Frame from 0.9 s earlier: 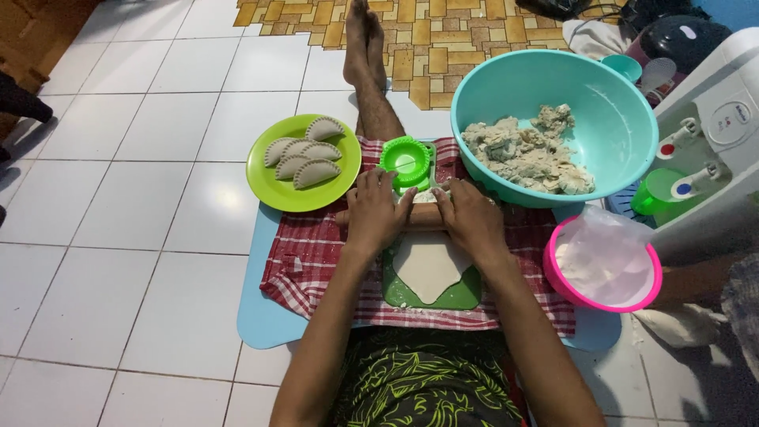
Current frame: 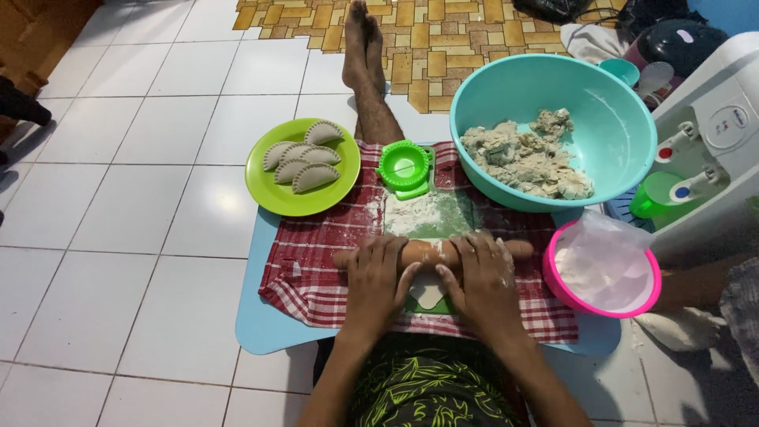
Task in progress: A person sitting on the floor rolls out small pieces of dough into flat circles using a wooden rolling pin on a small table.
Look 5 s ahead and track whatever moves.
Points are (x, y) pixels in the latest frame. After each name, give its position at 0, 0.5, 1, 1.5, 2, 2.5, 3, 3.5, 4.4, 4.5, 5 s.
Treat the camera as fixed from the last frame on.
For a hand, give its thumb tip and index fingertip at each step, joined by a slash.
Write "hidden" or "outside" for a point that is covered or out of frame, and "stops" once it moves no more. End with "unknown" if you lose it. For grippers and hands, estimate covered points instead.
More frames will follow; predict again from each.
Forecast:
wooden rolling pin: (431, 254) (431, 259) (432, 265) (433, 269) (433, 267) (435, 272) (433, 290) (432, 299) (421, 219) (420, 221) (418, 249)
left hand: (422, 264)/(406, 240) (423, 268)/(408, 245) (423, 278)/(404, 249) (420, 284)/(422, 263) (421, 283)/(422, 254) (415, 283)/(403, 255) (406, 311)/(392, 275) (401, 320)/(387, 283) (406, 228)/(390, 205) (402, 225)/(386, 204) (381, 228)/(381, 222)
right hand: (435, 269)/(453, 238) (435, 274)/(452, 240) (435, 284)/(451, 245) (442, 283)/(448, 264) (441, 283)/(443, 254) (455, 284)/(460, 254) (467, 310)/(470, 273) (472, 323)/(474, 283) (445, 226)/(446, 204) (445, 230)/(447, 207) (446, 268)/(452, 241)

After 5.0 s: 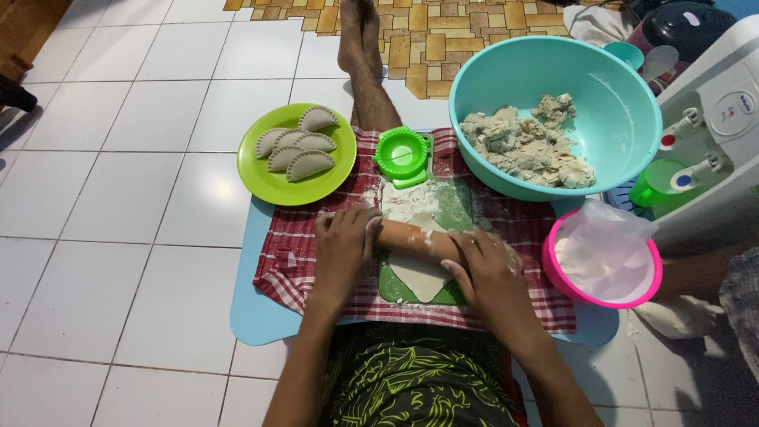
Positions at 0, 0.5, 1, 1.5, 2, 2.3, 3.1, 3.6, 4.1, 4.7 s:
wooden rolling pin: (416, 241) (407, 271) (403, 282) (400, 289) (401, 286) (410, 276) (428, 240) (435, 236) (427, 257) (417, 281)
left hand: (378, 220)/(378, 214) (368, 248)/(368, 236) (367, 262)/(367, 248) (363, 276)/(365, 255) (368, 266)/(369, 249) (376, 244)/(377, 236) (401, 228)/(396, 207) (401, 211)/(397, 201) (396, 235)/(383, 219) (389, 264)/(375, 237)
right hand: (445, 261)/(451, 233) (439, 300)/(448, 271) (435, 314)/(442, 289) (430, 329)/(436, 303) (433, 324)/(441, 291) (438, 315)/(450, 279) (466, 254)/(468, 238) (475, 234)/(476, 230) (462, 284)/(480, 252) (458, 332)/(466, 290)

